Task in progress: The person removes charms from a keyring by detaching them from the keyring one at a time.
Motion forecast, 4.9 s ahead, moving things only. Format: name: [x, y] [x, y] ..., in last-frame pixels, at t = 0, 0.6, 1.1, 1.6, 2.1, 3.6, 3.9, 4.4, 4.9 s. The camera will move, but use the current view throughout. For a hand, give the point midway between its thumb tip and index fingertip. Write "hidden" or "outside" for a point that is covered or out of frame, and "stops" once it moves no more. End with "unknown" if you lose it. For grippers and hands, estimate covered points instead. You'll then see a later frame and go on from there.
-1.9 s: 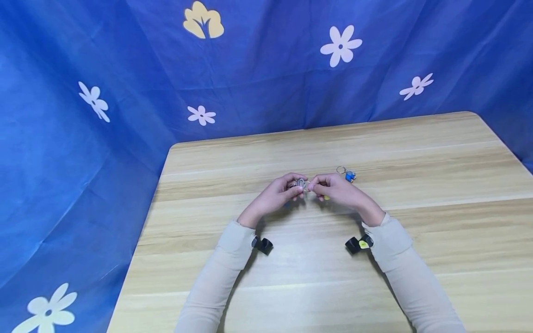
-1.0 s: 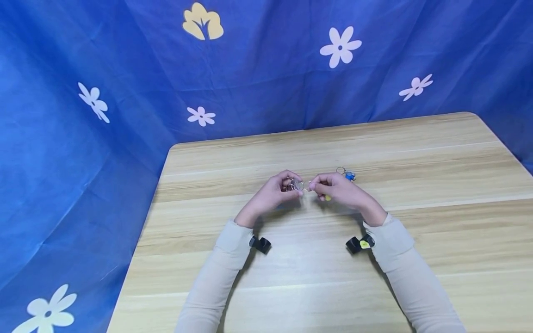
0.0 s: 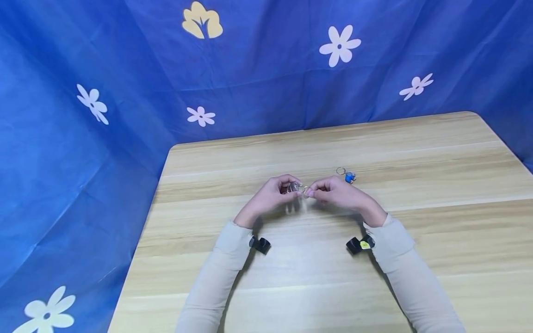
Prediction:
yellow and green charm: hidden hidden hidden [336, 192] [330, 191] [332, 181] [331, 179] [328, 176] [326, 176]
right hand: [295, 196] [296, 195] [306, 186] [307, 182] [309, 178] [319, 168] [318, 166] [316, 160] [313, 161]

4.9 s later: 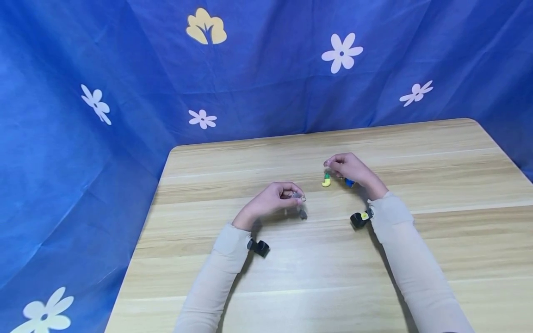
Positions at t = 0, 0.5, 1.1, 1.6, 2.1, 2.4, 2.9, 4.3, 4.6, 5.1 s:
grey-blue charm: [302, 214] [303, 210] [301, 210] [299, 209] [300, 208] [301, 209] [305, 206] [320, 209] stops
right hand: [313, 165] [311, 163] [313, 158] [308, 166] [296, 184] [291, 190] [292, 198] stops

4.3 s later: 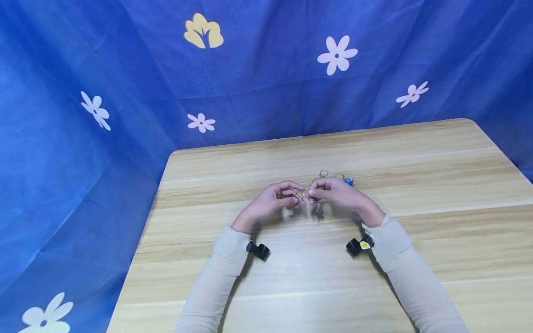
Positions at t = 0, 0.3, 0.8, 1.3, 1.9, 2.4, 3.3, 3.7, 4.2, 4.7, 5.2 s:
left hand: [286, 196] [287, 198] [285, 197] [286, 196] [285, 194] [286, 195] [287, 200] [285, 195] [282, 192] [282, 184] [284, 193]

